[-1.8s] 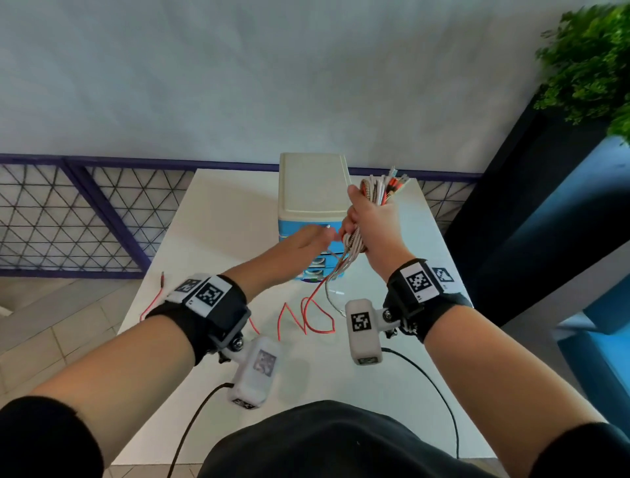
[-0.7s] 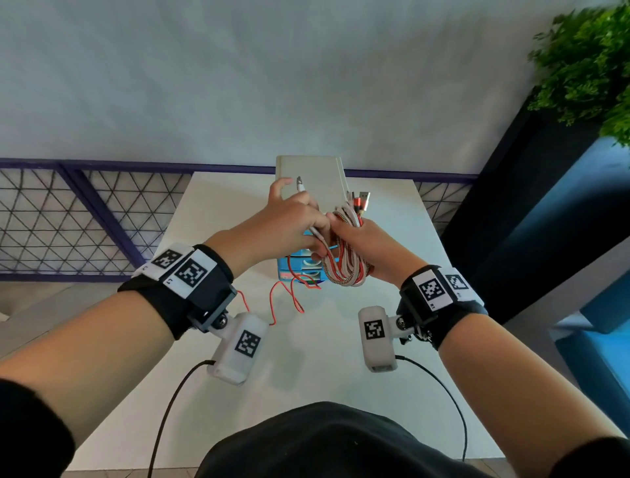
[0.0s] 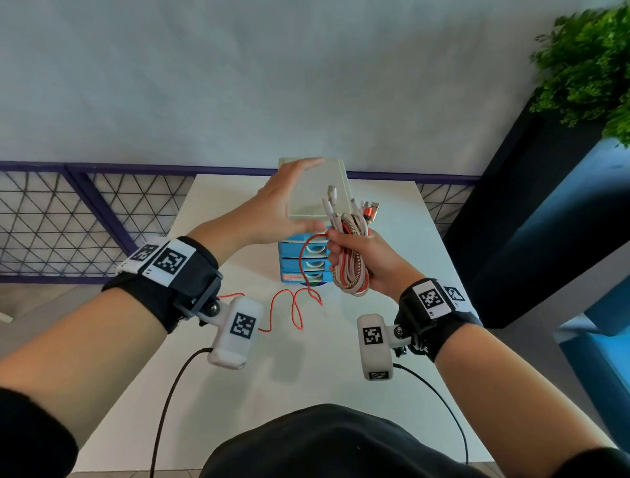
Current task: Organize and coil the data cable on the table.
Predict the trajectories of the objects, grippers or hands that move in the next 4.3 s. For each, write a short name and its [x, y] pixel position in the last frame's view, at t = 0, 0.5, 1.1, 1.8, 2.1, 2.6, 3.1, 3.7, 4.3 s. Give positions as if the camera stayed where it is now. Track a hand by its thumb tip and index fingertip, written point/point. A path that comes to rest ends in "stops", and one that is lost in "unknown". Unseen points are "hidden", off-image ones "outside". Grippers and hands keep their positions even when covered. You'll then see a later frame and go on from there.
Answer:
bundle of red and white data cables: [349, 251] [355, 249] [353, 236] [356, 239] [362, 240] [346, 240] [343, 247] [370, 219] [352, 237]
left hand: [329, 225]/[323, 161] [304, 211]/[307, 205] [327, 224]/[319, 210] [309, 211]/[316, 212] [306, 234]/[318, 234] [333, 198]/[332, 201] [337, 223]/[323, 203] [339, 271]/[337, 303] [329, 236]/[321, 234]
right hand: [327, 235]/[327, 238] [332, 232]/[328, 234] [343, 201]/[341, 221] [338, 224]/[335, 216] [342, 225]/[341, 223] [339, 209]/[321, 217] [326, 221]/[318, 222] [367, 197]/[363, 206] [337, 221]/[334, 223]

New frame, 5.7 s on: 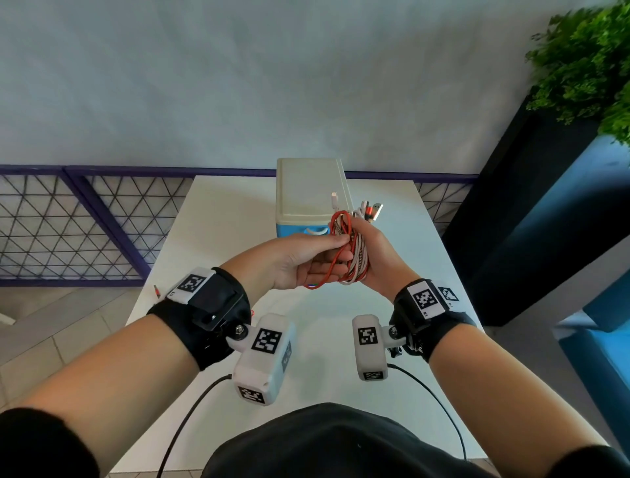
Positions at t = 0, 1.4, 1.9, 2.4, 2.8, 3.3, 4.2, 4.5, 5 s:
bundle of red and white data cables: [351, 246] [350, 247] [367, 248] [354, 254] [358, 246] [366, 241] [367, 249] [356, 249] [371, 235]
left hand: [351, 237]/[352, 250] [331, 233]/[323, 240] [300, 223]/[305, 236] [357, 238]/[359, 253] [350, 242]/[345, 260] [315, 261]/[309, 269] [310, 231]/[312, 242] [356, 236]/[356, 247] [345, 257]/[345, 275]
right hand: [344, 217]/[328, 235] [332, 235]/[332, 237] [350, 232]/[352, 235] [342, 224]/[329, 245] [340, 230]/[342, 236] [352, 225]/[346, 229] [352, 237]/[353, 241] [345, 208]/[336, 243] [364, 217]/[363, 223]

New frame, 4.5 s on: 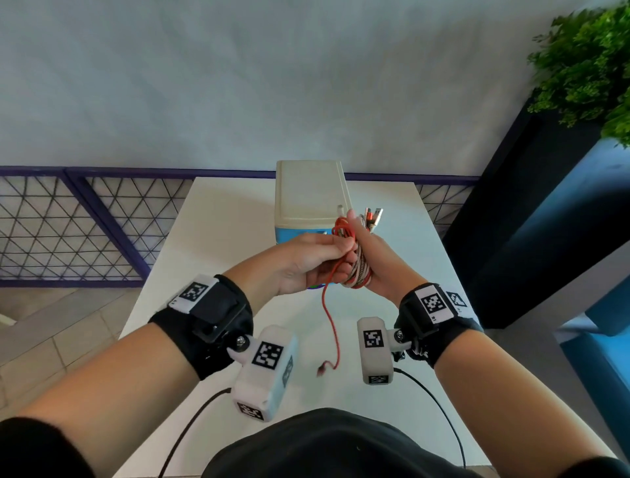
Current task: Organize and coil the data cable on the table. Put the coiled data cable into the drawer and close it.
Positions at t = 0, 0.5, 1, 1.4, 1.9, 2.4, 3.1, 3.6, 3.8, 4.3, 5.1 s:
bundle of red and white data cables: [354, 254] [371, 240] [359, 264] [351, 268] [349, 261] [371, 242] [347, 258] [347, 260] [345, 258] [338, 290] [314, 279]
left hand: [355, 241]/[355, 253] [344, 262]/[344, 280] [322, 260]/[320, 263] [326, 252]/[311, 265] [336, 247]/[342, 253] [331, 253]/[334, 265] [327, 259]/[322, 231] [329, 254]/[331, 236] [328, 254]/[328, 228] [311, 275]/[346, 235] [311, 275]/[311, 265]
right hand: [343, 213]/[335, 248] [363, 221]/[362, 227] [336, 255]/[335, 257] [332, 261]/[329, 260] [332, 224]/[326, 250] [360, 224]/[366, 228] [327, 247]/[324, 246] [332, 220]/[318, 237] [319, 250]/[317, 247] [311, 282]/[304, 279] [306, 298]/[317, 236]

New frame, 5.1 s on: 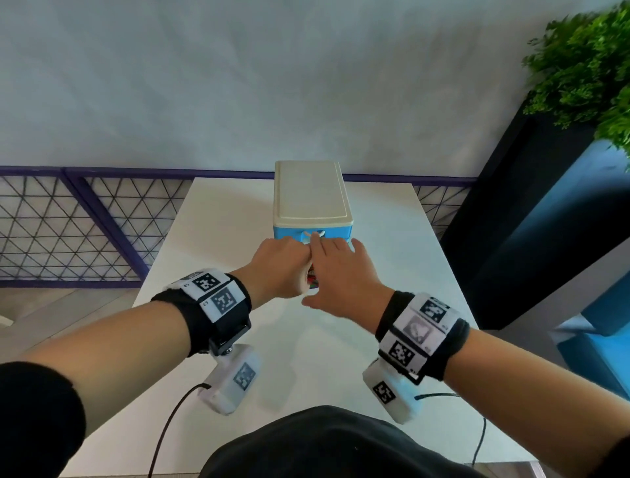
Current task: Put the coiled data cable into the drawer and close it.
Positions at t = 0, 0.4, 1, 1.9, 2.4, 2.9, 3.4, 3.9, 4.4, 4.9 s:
bundle of red and white data cables: [312, 277] [308, 277] [311, 252] [339, 228] [314, 241] [303, 245] [307, 245] [306, 245] [309, 244] [312, 243]
blue plastic drawer with white handle: [313, 234] [313, 234] [313, 234] [315, 255] [305, 265] stops
left hand: [308, 273]/[309, 264] [302, 293]/[302, 288] [279, 227]/[295, 221] [290, 264]/[293, 223] [296, 271]/[296, 225] [299, 248]/[308, 228] [302, 245]/[319, 230] [305, 239]/[303, 236] stops
right hand: [303, 296]/[315, 234] [319, 274]/[317, 269] [319, 263]/[314, 233] [347, 248]/[345, 241] [333, 249]/[338, 247] [319, 257]/[327, 254] [319, 256]/[329, 253] [297, 257]/[321, 253] [305, 249]/[326, 235] [308, 254]/[325, 239]

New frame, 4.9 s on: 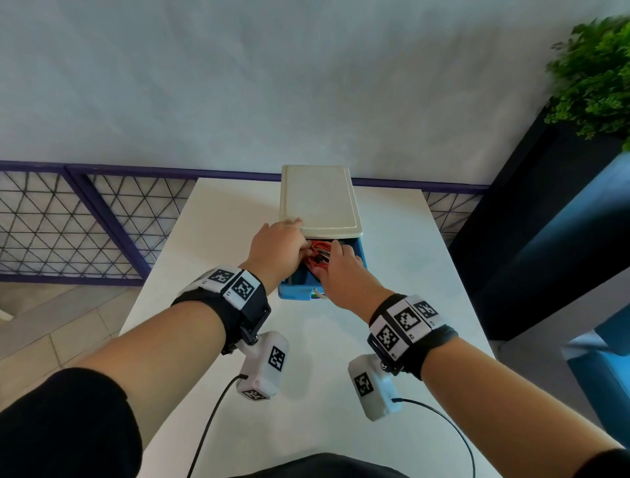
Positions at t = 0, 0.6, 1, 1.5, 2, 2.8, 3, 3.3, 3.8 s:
blue plastic drawer with white handle: [314, 282] [314, 282] [314, 282] [321, 279] [319, 273] [318, 260] [317, 247] stops
left hand: [312, 248]/[307, 250] [302, 253]/[301, 238] [300, 251]/[297, 251] [310, 292]/[302, 247] [309, 281]/[301, 241] [311, 258]/[302, 236] [300, 234]/[293, 236] [298, 227]/[294, 237] [289, 238]/[300, 232]
right hand: [315, 267]/[333, 250] [295, 256]/[317, 251] [321, 262]/[320, 262] [329, 277]/[317, 252] [322, 253]/[316, 243] [323, 243]/[319, 230] [332, 234]/[320, 233] [329, 234]/[320, 231] [327, 259]/[321, 230]

